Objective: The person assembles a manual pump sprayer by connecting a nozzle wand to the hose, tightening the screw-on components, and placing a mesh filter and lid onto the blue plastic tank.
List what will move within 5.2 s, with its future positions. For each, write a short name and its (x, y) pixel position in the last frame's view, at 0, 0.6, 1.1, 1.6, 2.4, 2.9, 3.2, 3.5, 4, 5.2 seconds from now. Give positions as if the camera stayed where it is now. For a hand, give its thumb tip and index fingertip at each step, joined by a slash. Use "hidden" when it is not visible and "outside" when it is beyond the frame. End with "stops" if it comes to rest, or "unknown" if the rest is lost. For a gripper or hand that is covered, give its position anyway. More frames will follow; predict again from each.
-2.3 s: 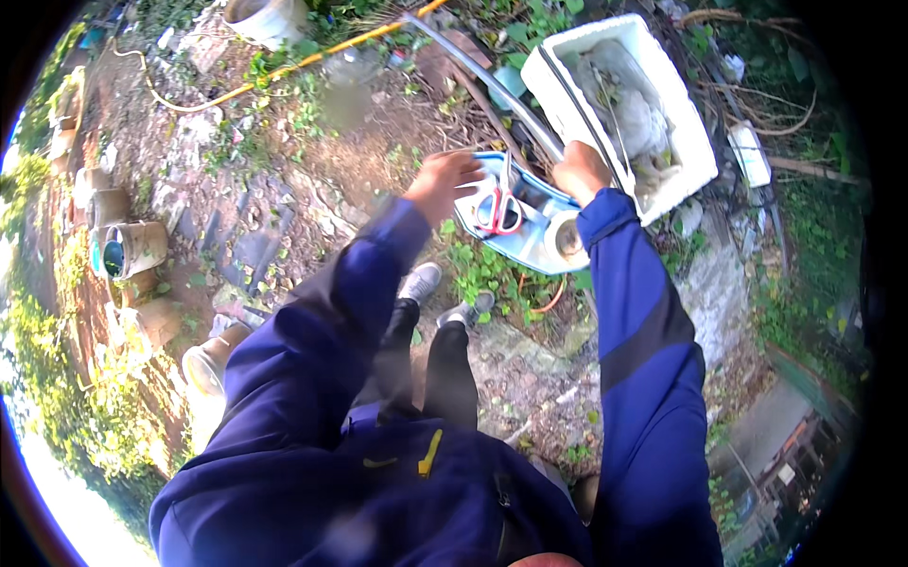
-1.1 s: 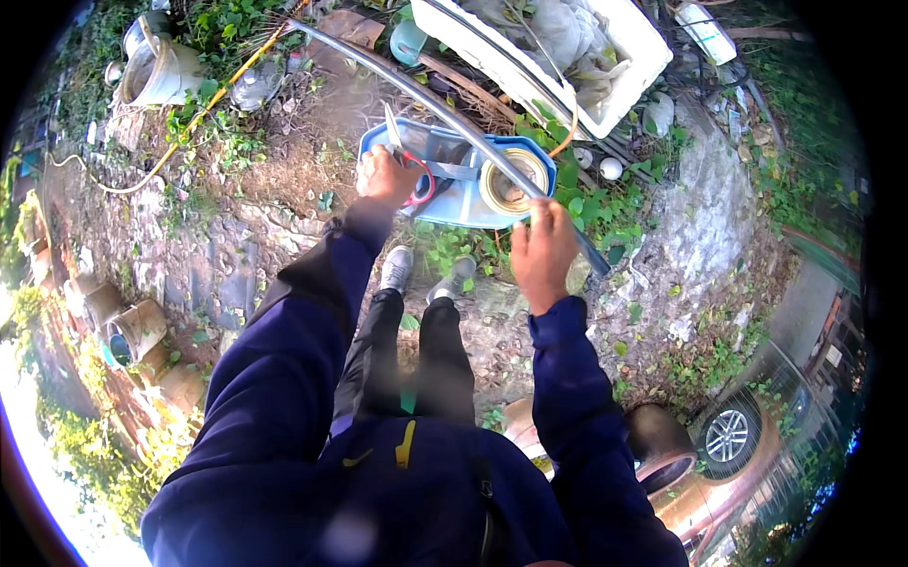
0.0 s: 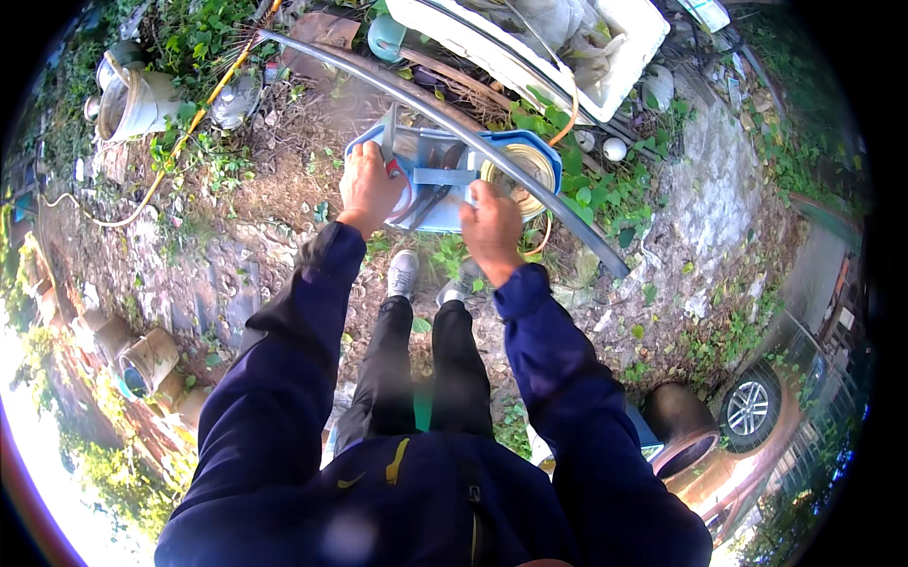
blue plastic sprayer tank: (447, 177) (452, 176) (451, 187) (424, 225) (338, 205) (342, 182) (347, 191) (349, 187) (353, 185) (351, 174)
red-handled scissors: (393, 159) (453, 189) (447, 210) (413, 267) (317, 226) (324, 188) (331, 210) (338, 197) (337, 192) (278, 206)
black pliers: (433, 191) hidden hidden (415, 211) (343, 275) (322, 239) (327, 254) (330, 251) (327, 247) (275, 247)
metal spray wand with orange hose: (546, 50) (546, 50) (546, 50) (546, 50) (546, 50) (546, 50) (546, 50) (546, 50) (564, 70) (670, 230)
long grey pipe: (461, 128) (445, 104) (443, 103) (433, 107) (446, 111) stops
round cream screw lid: (521, 180) (514, 180) (516, 194) (490, 221) (365, 167) (388, 155) (389, 171) (392, 172) (389, 169) (325, 163)
left hand: (395, 175)/(379, 157) (441, 202)/(454, 189) (446, 220)/(458, 196) (420, 263)/(423, 233) (333, 223)/(326, 217) (337, 189)/(326, 176) (338, 203)/(328, 188) (333, 205)/(326, 193) (321, 201)/(317, 189) (275, 198)/(268, 183)
right hand: (464, 205)/(473, 191) (570, 196)/(578, 189) (572, 198)/(575, 193) (566, 211)/(568, 205) (530, 250)/(534, 239) (484, 263)/(491, 249) (476, 260)/(482, 251) (521, 230)/(526, 231) (569, 85)/(576, 80) (643, 281)/(644, 285)

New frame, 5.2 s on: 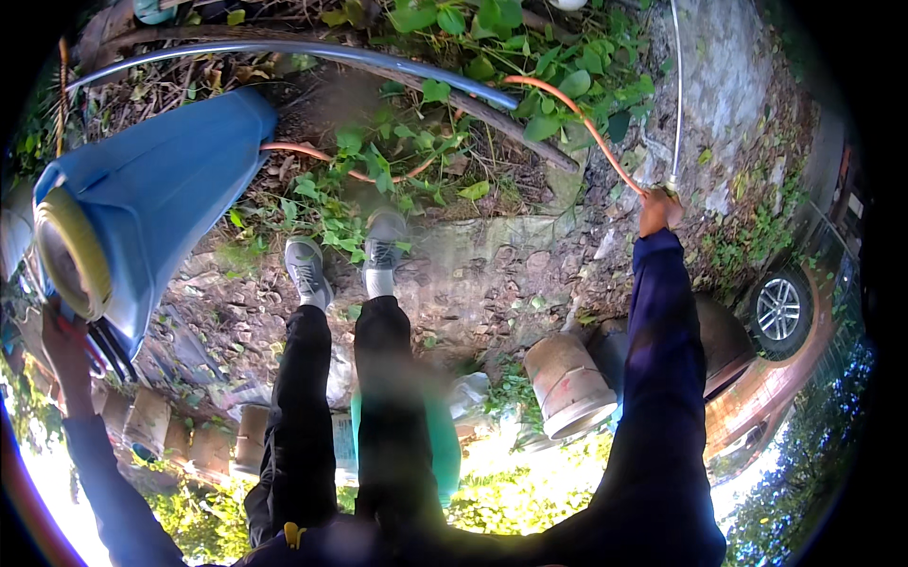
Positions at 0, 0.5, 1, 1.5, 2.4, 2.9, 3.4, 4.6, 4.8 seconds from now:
blue plastic sprayer tank: (149, 206) (130, 222) (139, 235) (113, 387) (216, 538) (197, 540) (160, 526) (122, 496) (116, 499)
red-handled scissors: (74, 329) (64, 351) (98, 304) (113, 438) outside (222, 553) (186, 543) (133, 505) (126, 508)
black pliers: (113, 352) (104, 364) (126, 330) (157, 458) outside (235, 556) (178, 534) (122, 506) (116, 502)
metal spray wand with orange hose: (677, 113) (597, 292) (665, 422) hidden hidden hidden hidden hidden hidden
round cream screw lid: (71, 255) (57, 277) (116, 204) (93, 375) (183, 544) (179, 534) (150, 527) (112, 487) (108, 492)
green leafy vine: hidden (450, 196) (441, 264) (540, 341) hidden hidden hidden hidden hidden
left hand: (77, 308)/(66, 295) (71, 328)/(57, 311) (96, 294)/(83, 287) (117, 431)/(105, 437) outside (218, 552)/(220, 552) (182, 542)/(182, 540) (128, 503)/(131, 501) (120, 504)/(123, 504)
right hand: (646, 189)/(647, 194) (536, 358)/(545, 363) (619, 455)/(616, 460) (699, 566)/(704, 561) unknown

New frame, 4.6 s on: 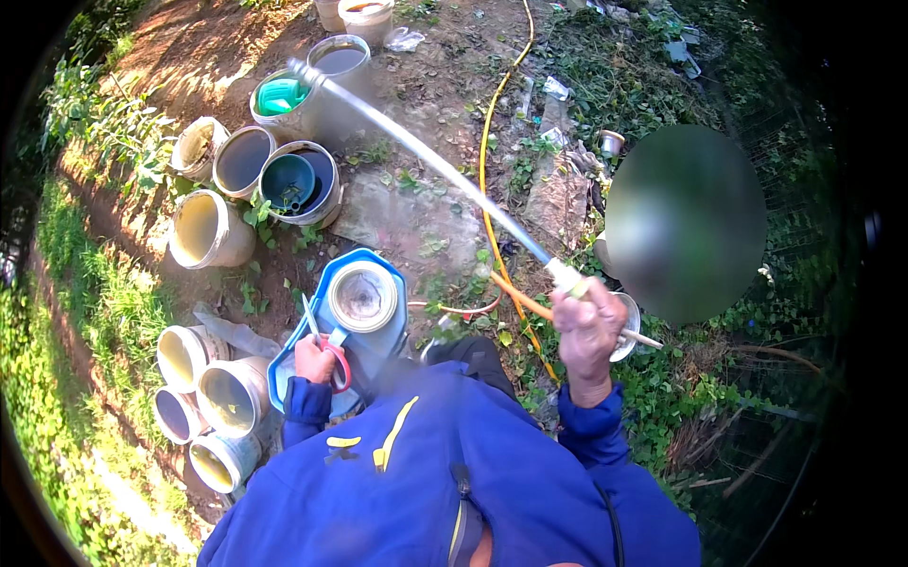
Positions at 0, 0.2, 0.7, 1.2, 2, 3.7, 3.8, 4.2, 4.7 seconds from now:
blue plastic sprayer tank: (348, 333) (338, 274) (366, 147) (403, 81) outside outside outside stops
red-handled scissors: (326, 349) (314, 288) (324, 157) (378, 75) outside outside outside outside outside
black pliers: (354, 360) (356, 317) (393, 153) (426, 73) outside outside outside outside outside
metal spray wand with orange hose: (454, 177) (614, 66) outside outside outside outside outside outside outside
round cream screw lid: (362, 296) (352, 230) (350, 100) (396, 49) outside outside outside outside outside
left hand: (337, 349)/(331, 343) (331, 285)/(321, 279) (336, 150)/(328, 148) (386, 72)/(387, 74) outside outside outside outside outside
right hand: (574, 298)/(565, 300) (666, 174)/(649, 181) (643, 26)/(633, 39) outside outside outside outside outside outside

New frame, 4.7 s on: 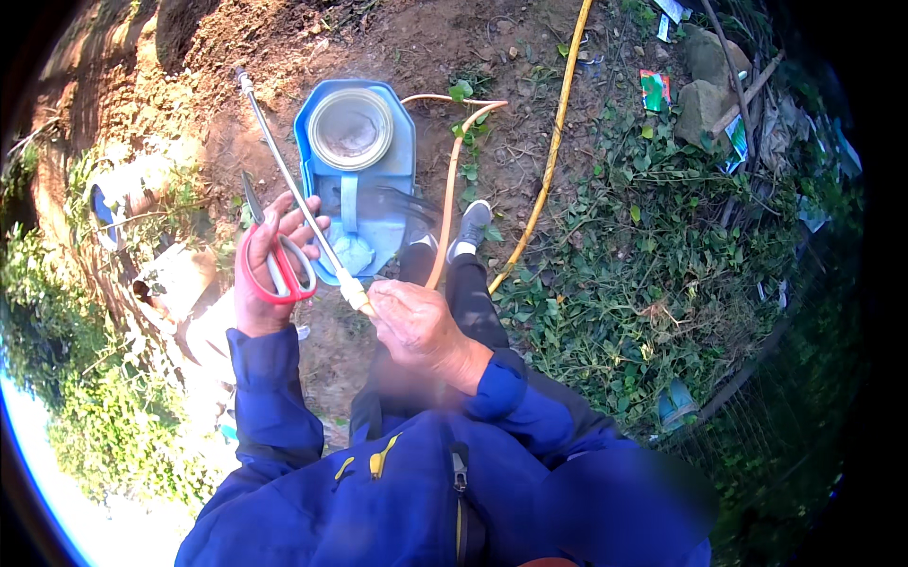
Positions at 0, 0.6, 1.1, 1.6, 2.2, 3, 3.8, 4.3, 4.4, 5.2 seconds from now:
red-handled scissors: (272, 252) (336, 336) (304, 322) (284, 316) (287, 348) (324, 387) (346, 273) (368, 286) (370, 281) (364, 264)
black pliers: (390, 203) (390, 203) (390, 203) (390, 203) (390, 203) (390, 203) (386, 202) (431, 211) (437, 208) (334, 225)
metal spray wand with orange hose: (298, 196) (264, 219) (234, 223) (229, 224) (197, 236) (217, 288) (269, 226) (293, 213) (289, 213) (256, 177)
left hand: (273, 214)/(295, 194) (360, 315)/(345, 305) (316, 303)/(304, 301) (285, 297)/(272, 302) (296, 313)/(286, 308) (336, 359)/(321, 348) (346, 255)/(336, 252) (373, 263)/(360, 259) (376, 260)/(361, 256) (374, 229)/(350, 221)
right hand: (381, 319)/(373, 302) (480, 132)/(501, 129) (591, 124)/(593, 128) (459, 123)/(466, 118) (648, 183)/(652, 171) (494, 180)/(500, 183) (419, 210)/(431, 188) (450, 237)/(449, 225) (451, 236)/(450, 224) (359, 290)/(392, 240)

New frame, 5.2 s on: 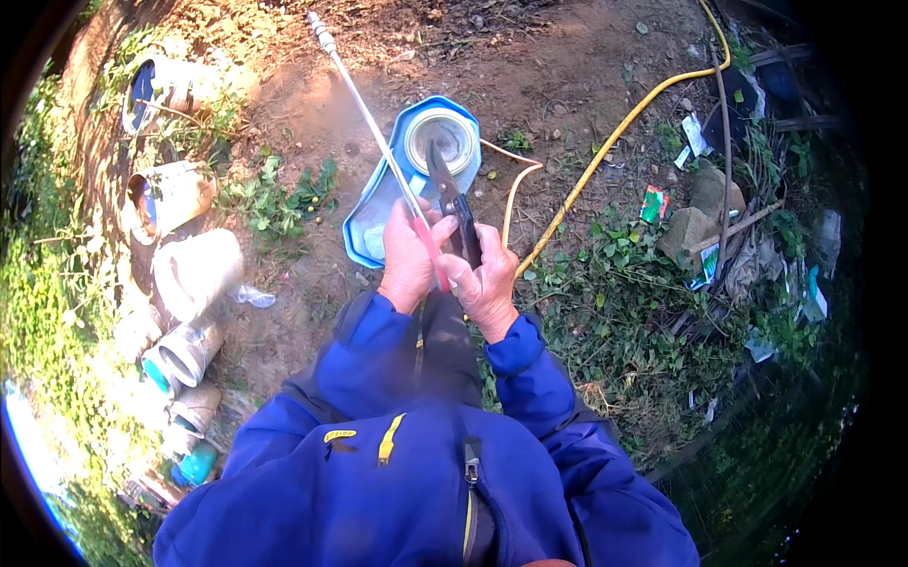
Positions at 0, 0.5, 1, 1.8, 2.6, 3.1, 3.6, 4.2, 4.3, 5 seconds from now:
blue plastic sprayer tank: (404, 181) (404, 181) (404, 181) (420, 177) (408, 181) (351, 246) (322, 277) (329, 274) (335, 284) (396, 398)
red-handled scissors: (428, 244) (465, 260) (485, 273) (659, 327) (632, 302) (646, 204) (689, 217) (671, 149) (655, 119) (272, 214)
black pliers: (454, 201) (506, 236) (542, 257) (637, 335) (598, 325) (619, 240) (665, 252) (635, 187) (624, 164) (309, 275)
metal spray wand with orange hose: (376, 135) (417, 118) (396, 168) (374, 115) (390, 121) (284, 209) (241, 325) (279, 330) (278, 344) (386, 450)
round cream screw lid: (441, 142) (441, 142) (441, 142) (436, 140) (438, 149) (340, 206) (263, 286) (280, 293) (285, 306) (363, 424)
left hand: (452, 221)/(430, 207) (472, 257)/(477, 223) (465, 247)/(466, 233) (398, 184)/(398, 174) (417, 182)/(415, 204) (323, 252)/(336, 267) (279, 309)/(302, 315) (301, 318)/(324, 322) (310, 335)/(334, 336) (395, 432)/(408, 422)
right hand: (436, 257)/(466, 234) (498, 268)/(508, 257) (531, 295)/(543, 283) (645, 343)/(644, 325) (623, 311)/(609, 299) (636, 236)/(627, 214) (682, 241)/(676, 226) (665, 197)/(652, 177) (648, 170)/(628, 150) (314, 260)/(297, 240)

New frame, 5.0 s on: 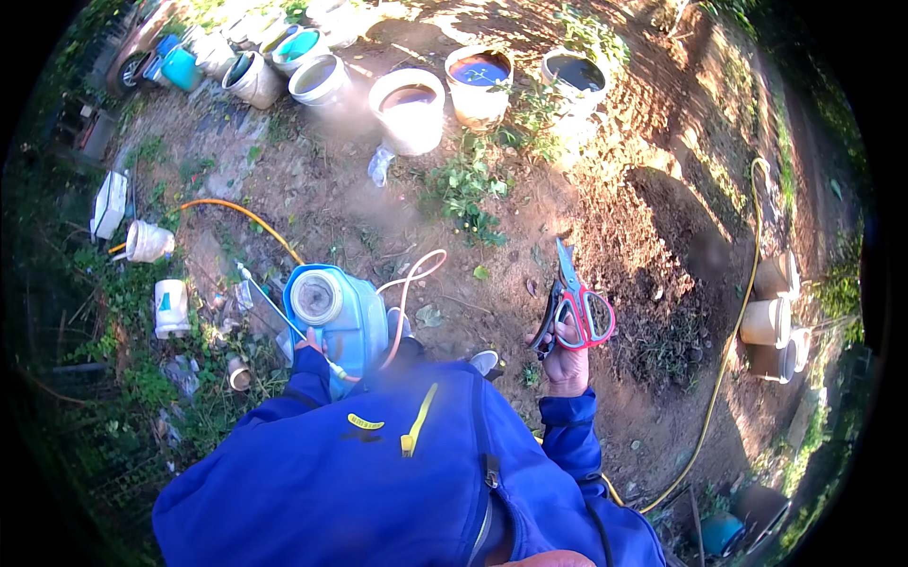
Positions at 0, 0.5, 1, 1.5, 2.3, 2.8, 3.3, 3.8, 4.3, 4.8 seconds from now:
blue plastic sprayer tank: (338, 323) (316, 342) (309, 308) (336, 249) (335, 247) (341, 223) (337, 237) stops
red-handled scissors: (579, 305) (441, 248) (463, 200) (456, 195) (452, 202) (452, 202) (452, 202) hidden hidden hidden
black pliers: (548, 319) (428, 263) (474, 197) (466, 182) (460, 208) (460, 208) (460, 208) hidden hidden hidden
metal spray wand with orange hose: (284, 319) (275, 360) (264, 322) (297, 271) (290, 257) (311, 217) stops
round cream screw lid: (315, 298) (292, 331) (282, 296) (297, 246) (301, 243) (339, 201) (346, 214) (341, 206) stops
left hand: (307, 326)/(317, 336) (292, 357)/(303, 363) (285, 321)/(295, 328) (305, 268)/(316, 270) (311, 263)/(322, 267) (334, 224)/(340, 233) (331, 236)/(338, 242) stops
right hand: (559, 325)/(556, 306) (432, 267)/(436, 259) (472, 208)/(476, 213) (468, 194)/(474, 196) (459, 235)/(463, 234) (452, 284)/(452, 283) (369, 222)/(367, 200) (340, 216)/(327, 195) (348, 217)/(334, 209) (343, 221)/(323, 200)

